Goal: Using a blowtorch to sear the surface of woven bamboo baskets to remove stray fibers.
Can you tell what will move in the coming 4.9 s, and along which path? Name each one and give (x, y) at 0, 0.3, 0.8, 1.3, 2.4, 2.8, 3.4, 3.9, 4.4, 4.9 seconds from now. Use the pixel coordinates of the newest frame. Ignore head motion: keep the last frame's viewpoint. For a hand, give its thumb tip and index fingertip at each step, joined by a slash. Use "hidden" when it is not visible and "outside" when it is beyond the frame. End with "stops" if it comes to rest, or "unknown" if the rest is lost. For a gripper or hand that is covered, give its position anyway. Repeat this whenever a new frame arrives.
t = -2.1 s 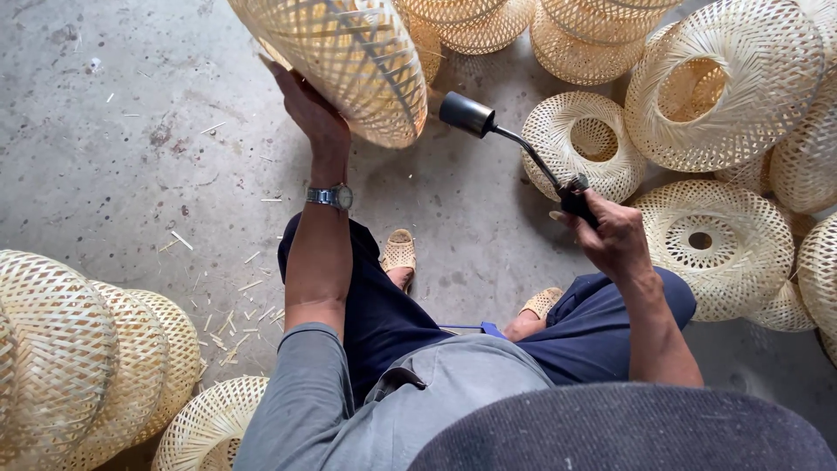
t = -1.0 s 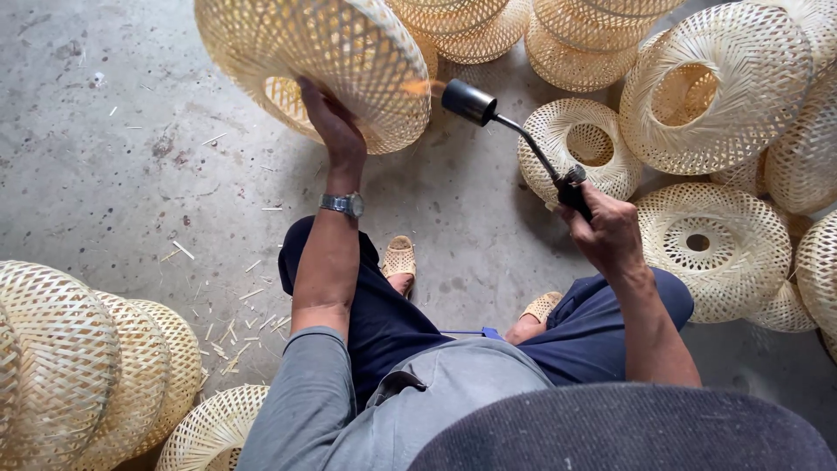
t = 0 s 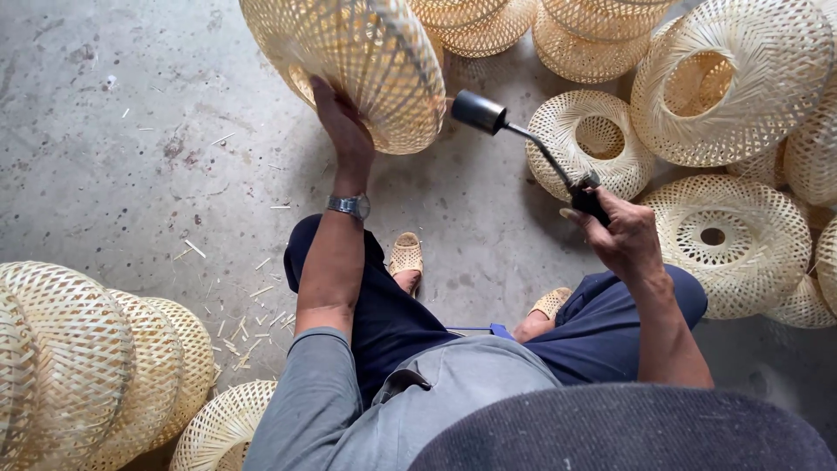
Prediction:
black handheld blowtorch: (538, 141) (538, 136) (530, 146) (541, 126) (530, 150) (538, 130) (567, 99) (610, 91) (614, 78) (613, 94)
round woven bamboo basket: (345, 59) (344, 63) (360, 75) (368, 63) (361, 60) (370, 64) (371, 58) (399, 59) (423, 68) (425, 77)
left hand: (314, 82)/(330, 58) (309, 81)/(331, 56) (318, 83)/(338, 82) (320, 84)/(344, 84) (299, 78)/(333, 59) (305, 76)/(344, 60) (387, 88)/(382, 96) (442, 125)/(417, 114) (466, 155)/(440, 142) (469, 165)/(445, 149)
right hand: (568, 214)/(579, 196) (567, 212)/(579, 195) (568, 211)/(578, 195) (581, 204)/(586, 188) (574, 219)/(578, 204) (573, 211)/(583, 196) (603, 190)/(620, 177) (647, 186)/(665, 166) (652, 167)/(672, 147) (644, 176)/(668, 162)

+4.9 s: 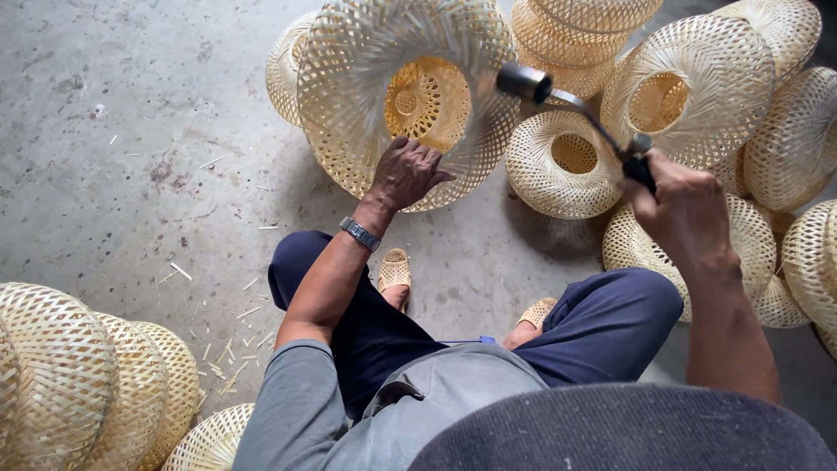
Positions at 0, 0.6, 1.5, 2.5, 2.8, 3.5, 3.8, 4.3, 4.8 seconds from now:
black handheld blowtorch: (583, 109) (581, 65) (629, 71) (563, 103) (555, 81) (533, 164) (525, 134) (524, 83) (540, 87)
round woven bamboo basket: (408, 98) (427, 117) (366, 110) (337, 85) (349, 93) (326, 85) (330, 87) (346, 89) (351, 94)
left hand: (453, 180)/(430, 166) (440, 208)/(434, 183) (326, 148)/(349, 128) (292, 182)/(317, 158) (288, 153)/(313, 127) (278, 134)/(300, 104) (282, 133)/(304, 103) (292, 141)/(318, 126) (294, 141)/(325, 126)
right hand: (617, 184)/(638, 170) (636, 134)/(649, 121) (684, 143)/(682, 147) (620, 166)/(621, 165) (612, 140)/(611, 130) (596, 208)/(593, 184) (581, 190)/(584, 165) (582, 142)/(582, 120) (596, 146)/(596, 122)

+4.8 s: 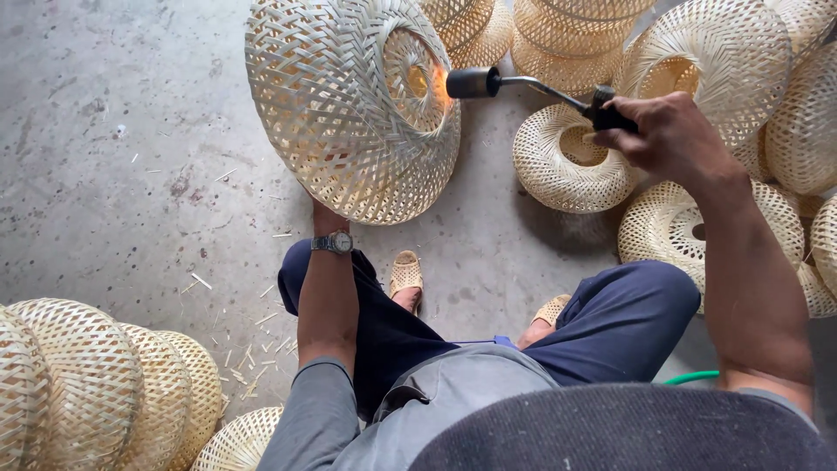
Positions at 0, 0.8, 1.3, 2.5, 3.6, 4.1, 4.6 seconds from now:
black handheld blowtorch: (539, 85) (577, 25) (570, 18) (525, 119) (591, 8) (607, 42) (577, 138)
round woven bamboo basket: (353, 102) (383, 112) (399, 118) (385, 113) (406, 132) (378, 112) (347, 96)
left hand: (300, 152)/(329, 136) (311, 141)/(343, 129) (321, 148)/(349, 142) (319, 137)/(342, 118) (333, 151)/(352, 144) (316, 137)/(339, 123) (308, 140)/(331, 120)
right hand: (599, 142)/(599, 117) (634, 90)/(642, 82) (641, 88)/(644, 69) (584, 172)/(589, 152) (672, 56)/(674, 37) (679, 90)/(681, 80) (642, 172)/(640, 154)

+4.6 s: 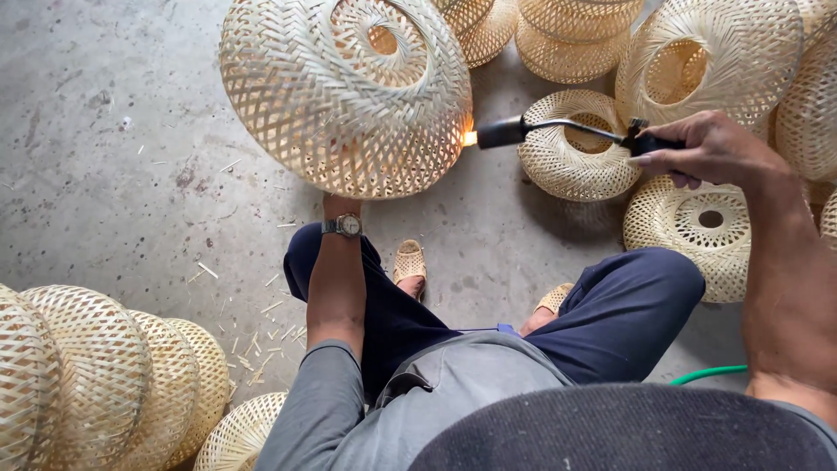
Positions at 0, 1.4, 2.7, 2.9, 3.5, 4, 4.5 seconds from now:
black handheld blowtorch: (578, 126) (512, 129) (506, 69) (535, 42) (570, 58) (567, 102) (555, 155)
round woven bamboo basket: (345, 86) (328, 102) (370, 106) (379, 109) (396, 120) (368, 113) (364, 107)
left hand: (307, 132)/(330, 111) (287, 140)/(297, 113) (323, 133)/(327, 110) (323, 135)/(337, 117) (327, 149)/(352, 143) (328, 150)/(353, 141) (331, 144)/(358, 134)
right hand: (644, 158)/(642, 141) (564, 182)/(570, 167) (578, 124)/(575, 97) (601, 107)/(604, 91) (648, 115)/(643, 91) (622, 154)/(622, 136) (616, 187)/(611, 171)

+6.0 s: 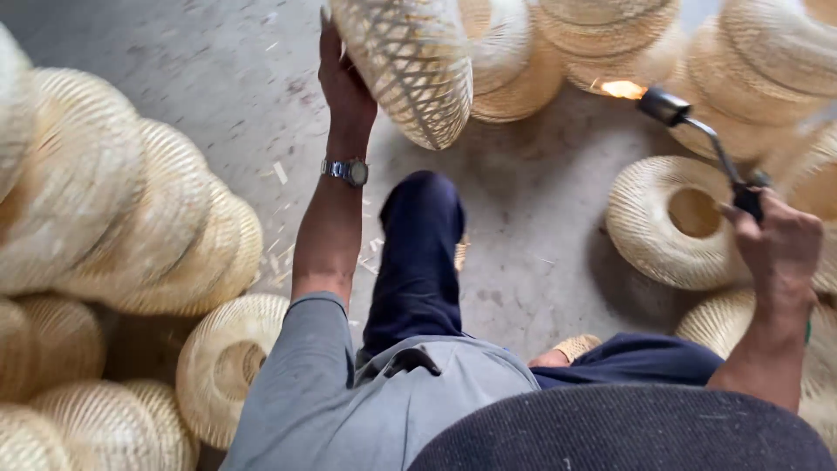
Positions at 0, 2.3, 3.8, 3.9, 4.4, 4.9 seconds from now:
black handheld blowtorch: (713, 136) hidden (812, 131) (817, 123) (805, 130) outside
round woven bamboo basket: (403, 55) (237, 353) hidden hidden (319, 263) (319, 263)
left hand: (328, 33)/(353, 10) (274, 325)/(221, 325) (528, 385)/(520, 373) (522, 386)/(515, 376) (520, 362)/(509, 360) outside
right hand: (722, 213)/(751, 221) (625, 178)/(634, 169) (781, 199)/(807, 196) (787, 192)/(811, 190) (768, 193)/(789, 193) (794, 188)/(795, 196)

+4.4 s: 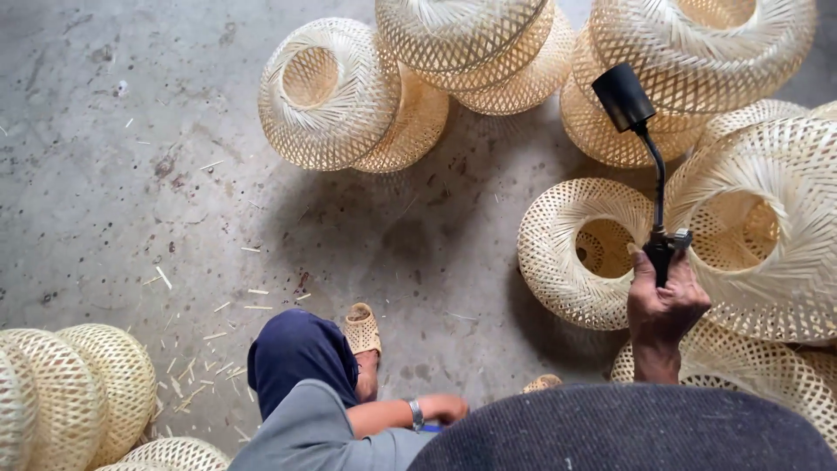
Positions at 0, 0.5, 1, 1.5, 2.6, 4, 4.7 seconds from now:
black handheld blowtorch: (659, 173) (685, 166) (679, 170) (646, 175) (530, 220) (599, 181) (580, 184)
round woven bamboo basket: (460, 21) (460, 21) outside outside (285, 257) (338, 260) (344, 256)
left hand: (468, 431)/(460, 428) (444, 34)/outside (424, 48)/outside (444, 81)/(416, 1) (425, 258)/(404, 196) (446, 274)/(435, 200) (437, 282)/(442, 217)
right hand: (636, 255)/(661, 249) (653, 259)/(659, 265) (648, 254)/(660, 263) (628, 259)/(646, 255) (560, 297)/(586, 282) (633, 264)/(675, 271) (621, 262)/(655, 250)

